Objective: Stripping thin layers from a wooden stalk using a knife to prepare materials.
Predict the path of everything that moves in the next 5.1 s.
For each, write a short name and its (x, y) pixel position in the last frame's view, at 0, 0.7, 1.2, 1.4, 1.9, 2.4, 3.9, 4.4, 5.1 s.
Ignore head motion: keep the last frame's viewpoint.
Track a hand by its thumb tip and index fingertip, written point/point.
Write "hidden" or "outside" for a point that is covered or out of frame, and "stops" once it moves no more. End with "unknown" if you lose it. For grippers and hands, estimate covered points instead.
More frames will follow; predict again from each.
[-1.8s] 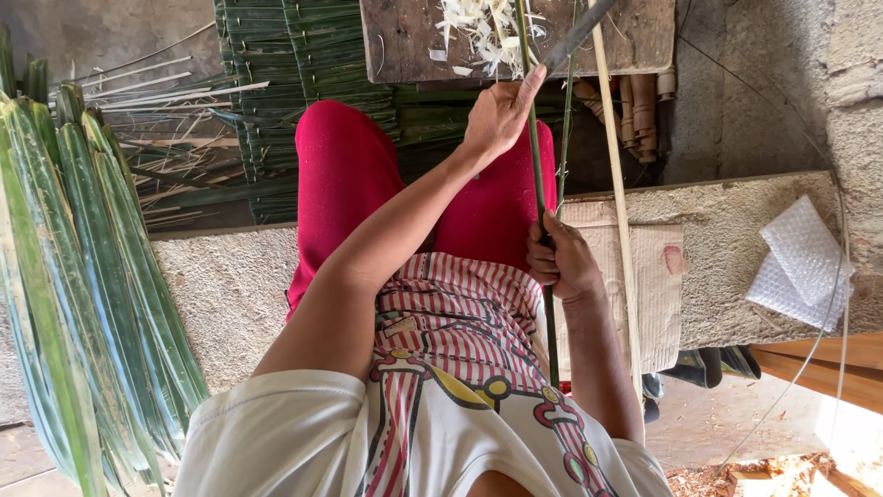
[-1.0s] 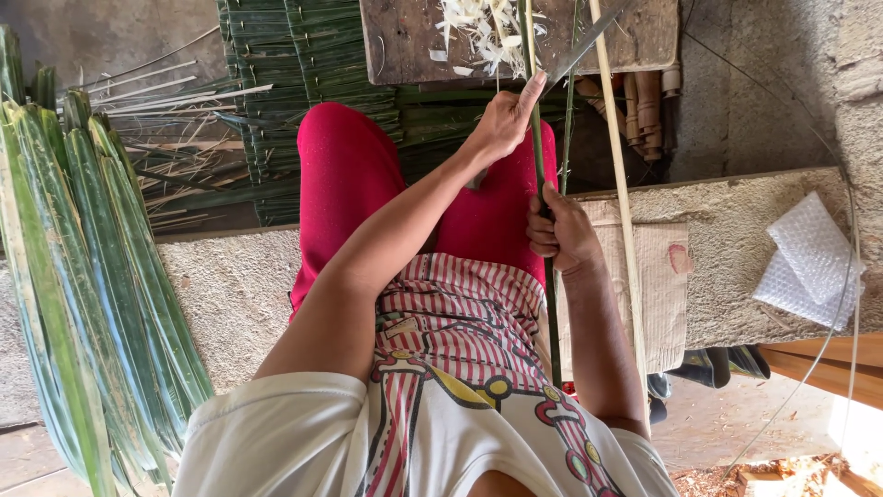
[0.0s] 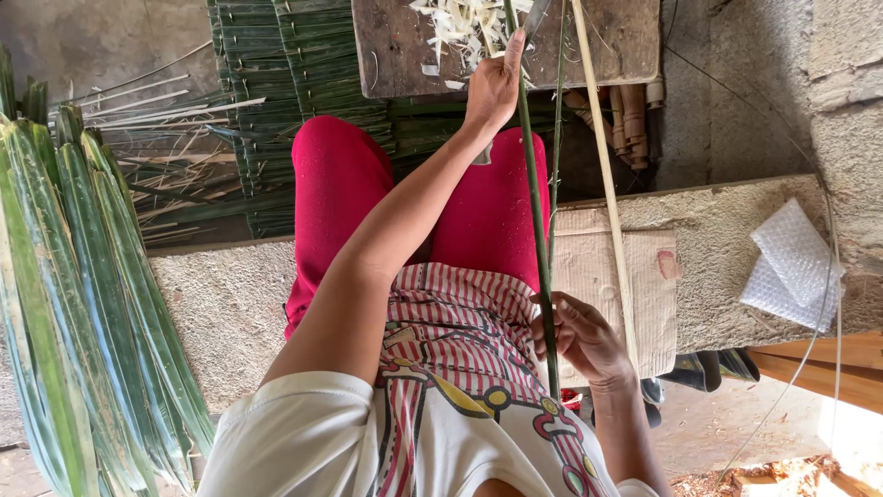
long knife: (524, 39) (530, 38) (536, 51) (534, 57) (538, 72) (540, 82) (544, 80) (558, 108) (562, 124)
wooden stalk with pointed end: (531, 173) (542, 178) (541, 180) (541, 181) (535, 169) (532, 168) (525, 157) (533, 145) (534, 140)
left hand: (519, 44)/(507, 89) (523, 37)/(507, 87) (528, 60)/(509, 99) (527, 50)/(505, 106) (525, 72)/(505, 119) (527, 80)/(507, 133) (524, 98)/(504, 144) (536, 121)/(512, 170) (541, 119)/(515, 172)
right hand: (559, 304)/(536, 306) (566, 277)/(547, 296) (560, 255)/(539, 268) (560, 250)/(539, 264) (550, 223)/(529, 237) (543, 203)/(526, 218) (533, 233)/(515, 245) (546, 212)/(520, 221) (534, 198)/(514, 203)

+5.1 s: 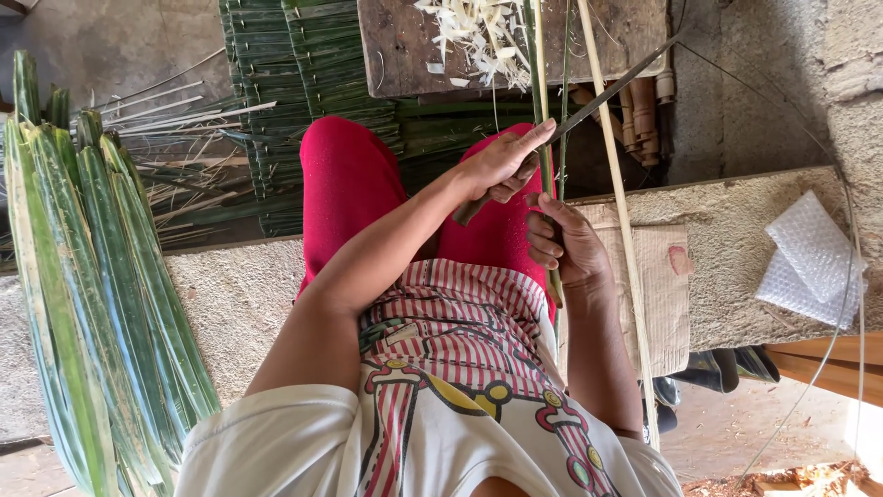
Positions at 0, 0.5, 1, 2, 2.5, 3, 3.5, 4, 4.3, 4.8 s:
long knife: (571, 121) (564, 102) (561, 113) (563, 126) (564, 141) (561, 127) (574, 134) (581, 152) (587, 163) (538, 128)
wooden stalk with pointed end: (544, 138) (537, 136) (533, 123) (532, 107) (551, 99) (550, 90) (544, 96) (546, 99) (546, 97) (549, 115)
thin green bark strip: hidden hidden hidden (515, 78) (503, 109) (490, 103) (507, 106) (520, 101) (548, 113) (564, 111)
left hand: (551, 117)/(525, 171) (544, 120)/(518, 165) (539, 115)/(520, 172) (541, 122)/(511, 171) (543, 129)/(517, 169) (536, 127)/(525, 171) (544, 141)/(540, 170) (556, 143)/(535, 173) (563, 140)/(545, 171) (532, 141)/(519, 151)
right hand: (544, 196)/(524, 201) (558, 236)/(531, 239) (547, 216)/(526, 218) (558, 192)/(529, 201) (567, 188)/(547, 198) (559, 215)/(562, 218) (570, 233)/(569, 219) (561, 233)/(554, 230) (542, 240)/(544, 236) (597, 244)/(577, 246)

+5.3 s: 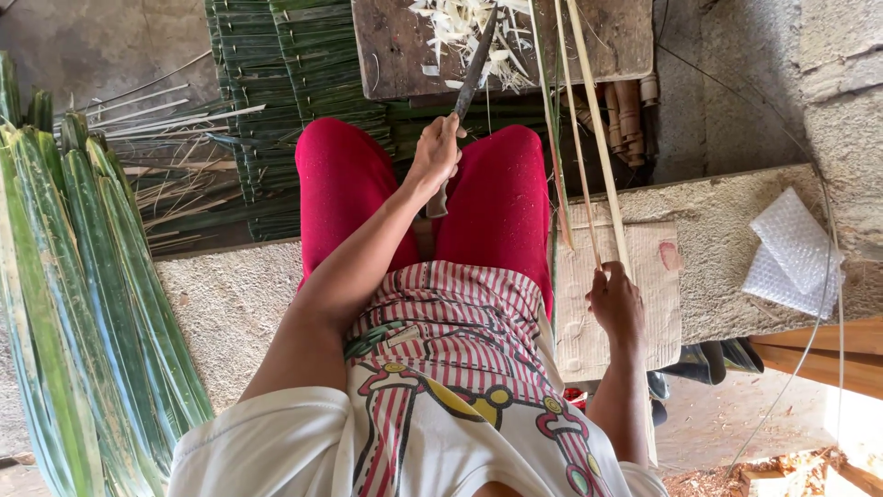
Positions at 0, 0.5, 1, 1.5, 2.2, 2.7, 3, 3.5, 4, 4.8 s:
long knife: (462, 105) (440, 100) (429, 87) (435, 78) (445, 108) (443, 100) (427, 57) (425, 44) (434, 97) (422, 6)
wooden stalk with pointed end: (549, 121) (549, 121) (543, 102) (544, 111) (460, 86) (468, 78) (462, 80) (462, 79) (466, 85) (468, 77)
left hand: (452, 111)/(470, 133) (427, 104)/(449, 119) (419, 101)/(438, 116) (432, 102)/(444, 100) (427, 132)/(435, 113) (424, 119)/(433, 104) (419, 73)/(422, 51) (415, 51)/(421, 45) (417, 115)/(425, 104) (417, 8)/outside
right hand: (598, 274)/(601, 270) (574, 207)/(577, 198) (554, 206)/(567, 200) (571, 160)/(566, 158) (459, 121)/(453, 122) (465, 120)/(456, 115) (459, 128)/(450, 127) (460, 121)/(449, 117) stops

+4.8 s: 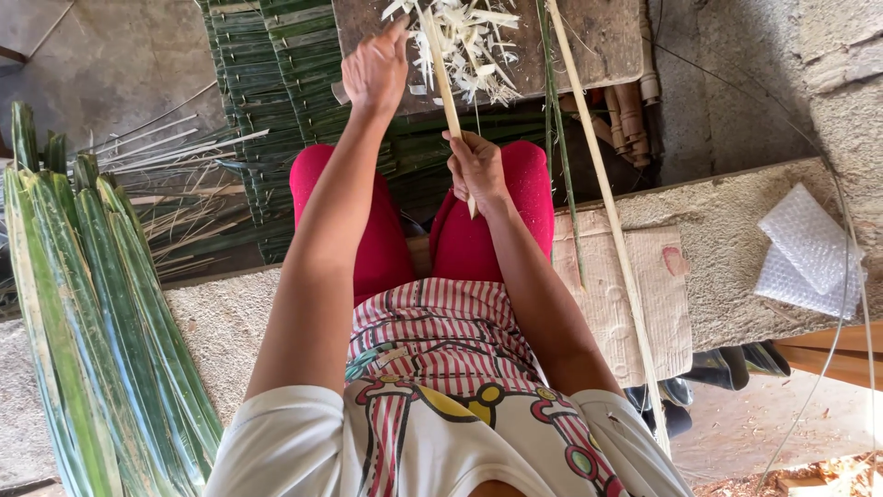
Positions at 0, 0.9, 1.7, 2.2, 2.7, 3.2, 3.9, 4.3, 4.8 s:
long knife: (407, 28) (408, 92) (417, 111) (419, 81) (414, 28) (419, 110) (422, 108) (419, 72) (422, 54)
wooden stalk with pointed end: (447, 97) (450, 93) (451, 86) (453, 90) (455, 90) stops
left hand: (403, 30)/(404, 14) (397, 110)/(399, 99) (399, 126)/(406, 114) (411, 94)/(408, 78) (410, 38)/(411, 23) (406, 127)/(410, 118) (406, 123)/(412, 113) (407, 89)/(413, 77) (416, 67)/(415, 51)
right hand: (450, 137)/(441, 133) (452, 132)/(443, 128) (459, 127)/(446, 128) (459, 132)/(447, 130) (462, 143)/(447, 139) (463, 135)/(450, 134) stops

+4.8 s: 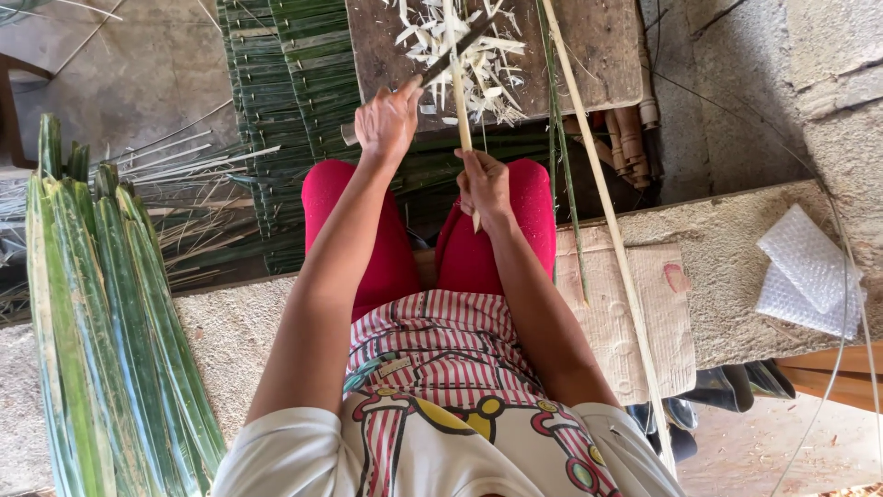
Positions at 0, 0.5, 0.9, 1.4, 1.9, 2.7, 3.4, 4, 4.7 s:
long knife: (425, 77) (422, 55) (425, 77) (416, 133) (423, 99) (431, 84) (398, 36) (416, 110) (391, 42)
left hand: (419, 90)/(419, 75) (416, 59)/(420, 48) (420, 87)/(422, 81) (399, 146)/(408, 136) (412, 117)/(417, 107) (424, 95)/(427, 88) (396, 46)/(394, 28) (404, 124)/(408, 120) (386, 49)/(386, 39)

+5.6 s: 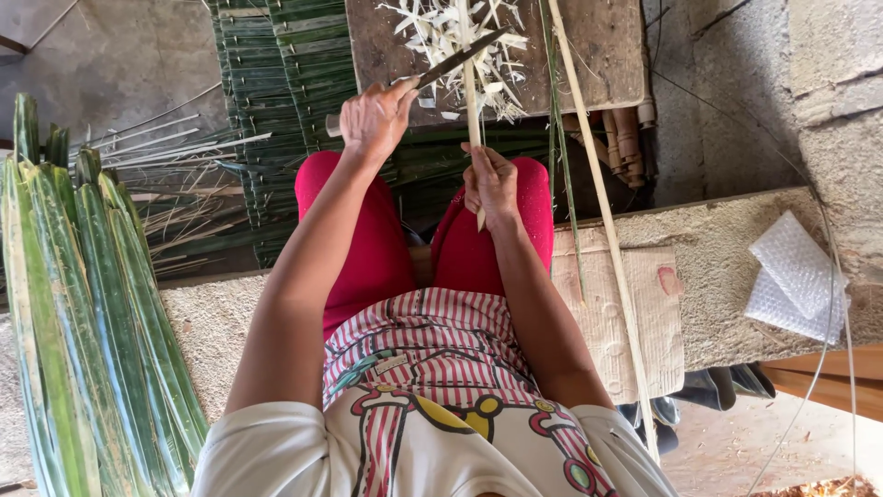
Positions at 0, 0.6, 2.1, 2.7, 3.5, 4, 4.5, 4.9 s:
long knife: (422, 81) (434, 46) (418, 85) (416, 80) (421, 41) (415, 70) (419, 45) (408, 19)
left hand: (415, 92)/(417, 76) (427, 57)/(430, 37) (410, 94)/(412, 90) (410, 93)/(409, 80) (416, 49)/(417, 39) (406, 84)/(404, 73) (415, 55)/(414, 38) (408, 27)/(408, 18)

